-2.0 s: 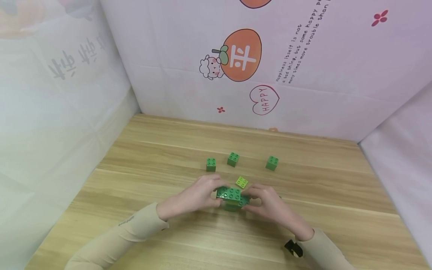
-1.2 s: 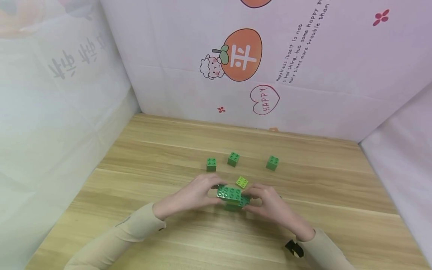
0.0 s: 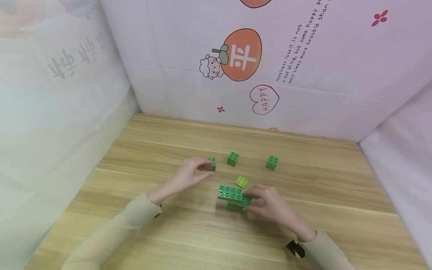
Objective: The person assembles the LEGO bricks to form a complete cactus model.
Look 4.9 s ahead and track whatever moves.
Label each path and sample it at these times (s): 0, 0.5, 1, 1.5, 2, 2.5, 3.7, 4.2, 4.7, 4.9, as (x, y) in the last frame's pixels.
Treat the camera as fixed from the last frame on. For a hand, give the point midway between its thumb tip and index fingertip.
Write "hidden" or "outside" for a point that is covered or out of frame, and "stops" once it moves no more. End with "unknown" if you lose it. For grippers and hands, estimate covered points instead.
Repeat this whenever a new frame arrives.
green 2x2 brick: (211, 164) (211, 164) (211, 164) (211, 164) (210, 164) (213, 164) (215, 177) (216, 182) stops
left hand: (218, 170) (211, 159) (212, 160) (214, 163) (215, 164) (217, 163) (217, 176) (220, 181) stops

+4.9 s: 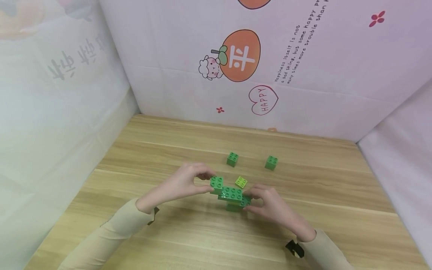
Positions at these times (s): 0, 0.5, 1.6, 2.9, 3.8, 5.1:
left hand: (220, 184) (221, 186) (222, 187) (223, 188) (224, 188) (229, 195)

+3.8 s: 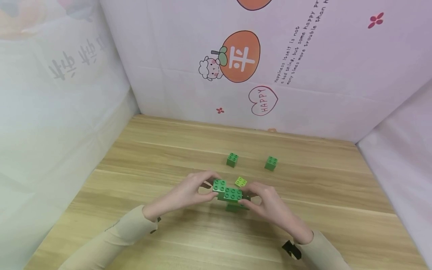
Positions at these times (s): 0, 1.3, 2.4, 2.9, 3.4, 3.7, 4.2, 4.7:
left hand: (224, 188) (229, 195) (234, 200) stops
right hand: (243, 198) (243, 197) (245, 195) (256, 185) (256, 180) (254, 179) (250, 181) (248, 184)

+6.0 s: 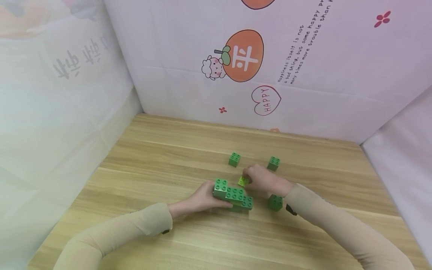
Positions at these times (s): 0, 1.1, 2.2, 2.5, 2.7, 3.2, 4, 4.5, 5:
lime green 2x2 plate: (244, 181) (248, 179) (254, 194) (254, 198) stops
right hand: (248, 184) (255, 180) (261, 195) (260, 199) stops

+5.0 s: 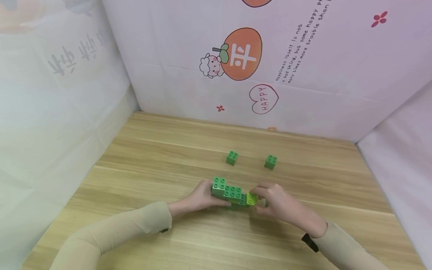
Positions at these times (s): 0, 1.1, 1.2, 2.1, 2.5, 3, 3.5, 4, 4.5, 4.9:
right hand: (257, 201) (255, 200) (255, 200) (254, 201) (259, 198) (271, 195) (275, 198) (279, 200) (278, 198) (278, 196)

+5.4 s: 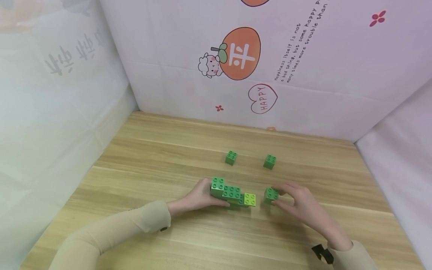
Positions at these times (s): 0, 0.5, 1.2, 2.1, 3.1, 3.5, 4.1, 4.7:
green 2x2 brick: (271, 196) (268, 195) (262, 197) (258, 197) stops
right hand: (277, 196) (274, 195) (268, 197) (264, 197) stops

